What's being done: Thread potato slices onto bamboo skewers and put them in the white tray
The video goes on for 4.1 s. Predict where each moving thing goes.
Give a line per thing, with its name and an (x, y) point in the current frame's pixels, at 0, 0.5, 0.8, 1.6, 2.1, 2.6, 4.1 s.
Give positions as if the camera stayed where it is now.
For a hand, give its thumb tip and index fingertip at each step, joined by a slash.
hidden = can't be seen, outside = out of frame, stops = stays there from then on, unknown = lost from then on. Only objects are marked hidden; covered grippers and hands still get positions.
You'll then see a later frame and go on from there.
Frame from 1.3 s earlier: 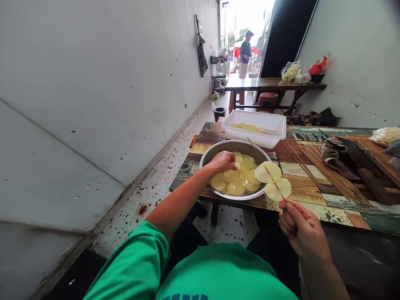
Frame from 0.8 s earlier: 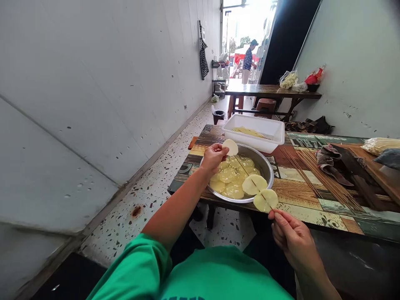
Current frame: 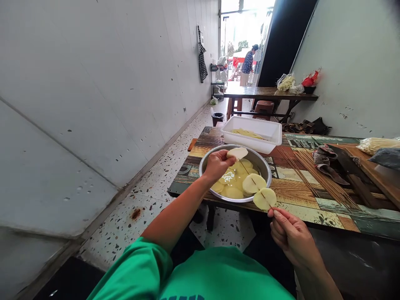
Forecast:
bamboo skewer with potato slices: (258, 189) (260, 189) (260, 192) (263, 193) (264, 192) hidden (265, 185)
round potato slice: (237, 153) (236, 153) (238, 154) (237, 152) (240, 153) (243, 155) (253, 165)
left hand: (236, 158)/(233, 158) (238, 153)/(234, 155) (239, 154)/(236, 154) (239, 151)/(237, 151) (240, 153)/(238, 152) (242, 153)/(239, 155) (251, 162)/(248, 162)
right hand: (273, 211)/(269, 218) (280, 215)/(276, 221) (273, 220)/(271, 220) (280, 220)/(275, 221) (281, 217)/(276, 219) unknown

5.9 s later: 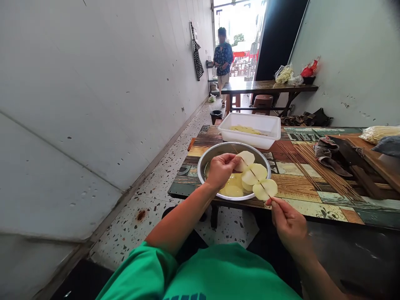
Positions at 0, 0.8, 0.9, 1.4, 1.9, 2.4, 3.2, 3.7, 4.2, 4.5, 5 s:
bamboo skewer with potato slices: (258, 180) (260, 181) (275, 175) (280, 176) (270, 179) (268, 181) (254, 187) stops
round potato slice: (245, 161) (244, 162) (262, 154) (266, 157) (256, 163) (253, 164) (240, 172) stops
small potato slice: hidden hidden hidden (238, 189) (221, 151) (217, 169) (226, 150) stops
left hand: (243, 156)/(240, 158) (240, 154)/(238, 159) (236, 154)/(237, 158) (237, 191)/(236, 186) (220, 152)/(221, 144) (212, 176)/(218, 175) (231, 151)/(223, 151) (229, 152)/(224, 153) (231, 152)/(225, 153) (230, 151)/(224, 152) (232, 152)/(227, 154)
right hand: (271, 201)/(267, 206) (276, 203)/(271, 204) (288, 201)/(282, 204) (295, 204)/(289, 207) (288, 204)/(285, 209) (286, 206)/(283, 212) (276, 212)/(270, 220) stops

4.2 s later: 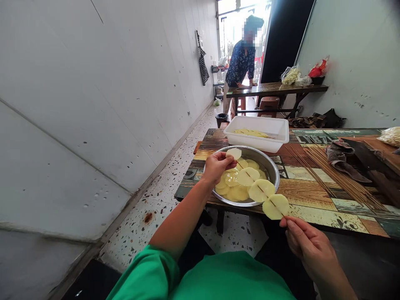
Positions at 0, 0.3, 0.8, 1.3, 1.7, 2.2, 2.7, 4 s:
small potato slice: (234, 154) (234, 154) (235, 154) (237, 154) (239, 154) (239, 154) (239, 154) (241, 152)

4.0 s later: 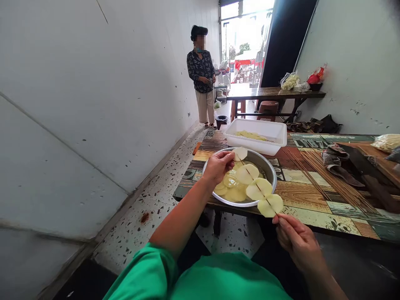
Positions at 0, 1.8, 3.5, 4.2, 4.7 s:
bamboo skewer with potato slices: (260, 190) (291, 158) hidden hidden hidden
round potato slice: (248, 173) (278, 145) hidden hidden hidden
small potato slice: (240, 153) (271, 137) hidden hidden hidden
thin bamboo skewer: hidden hidden (335, 185) (287, 229) (259, 198)
left hand: (238, 153)/(233, 154) (238, 174)/(238, 179) (239, 192)/(241, 197) (238, 179)/(238, 181) (243, 170)/(241, 159)
right hand: (278, 217)/(272, 223) (310, 177)/(302, 181) (320, 169)/(322, 166) (285, 221)/(278, 219) (267, 216)/(259, 213)

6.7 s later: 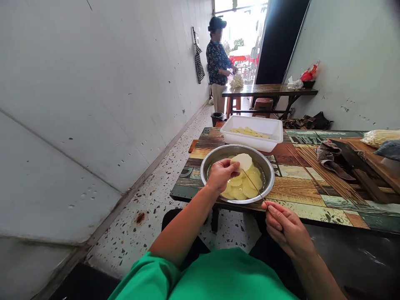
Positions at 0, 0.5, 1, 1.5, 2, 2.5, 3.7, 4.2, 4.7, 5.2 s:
right hand: (267, 206)/(260, 208) (267, 213)/(260, 207) (272, 209)/(266, 212) (272, 210)/(268, 216) (271, 209)/(265, 212) (271, 210)/(266, 216) (270, 214)/(263, 213) (269, 214)/(263, 213) (268, 211)/(261, 211) (269, 211)/(260, 211)

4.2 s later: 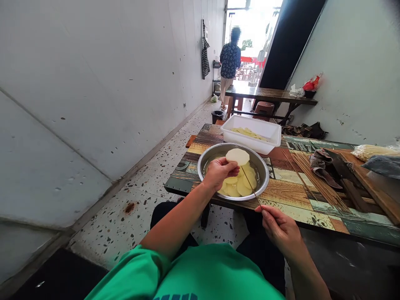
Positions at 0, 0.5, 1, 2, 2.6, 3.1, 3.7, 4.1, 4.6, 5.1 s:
large oval potato slice: (238, 157) (239, 155) (241, 156) (243, 159) (236, 159) (242, 162) (244, 162) (244, 161) (250, 175) (249, 174)
left hand: (242, 162)/(237, 163) (240, 157)/(239, 162) (243, 160)/(237, 162) (245, 164)/(240, 166) (239, 158)/(236, 163) (244, 165)/(241, 168) (246, 161)/(243, 164) (244, 161)/(243, 163) (252, 174)/(248, 178) (252, 171)/(248, 177)
right hand: (262, 212)/(255, 211) (261, 210)/(253, 209) (261, 209)/(253, 209) (257, 205)/(249, 206) (257, 207)/(250, 202) (266, 207)/(258, 209) (266, 207)/(261, 210) (263, 207)/(261, 202) (262, 208)/(259, 206) (263, 209)/(257, 201)

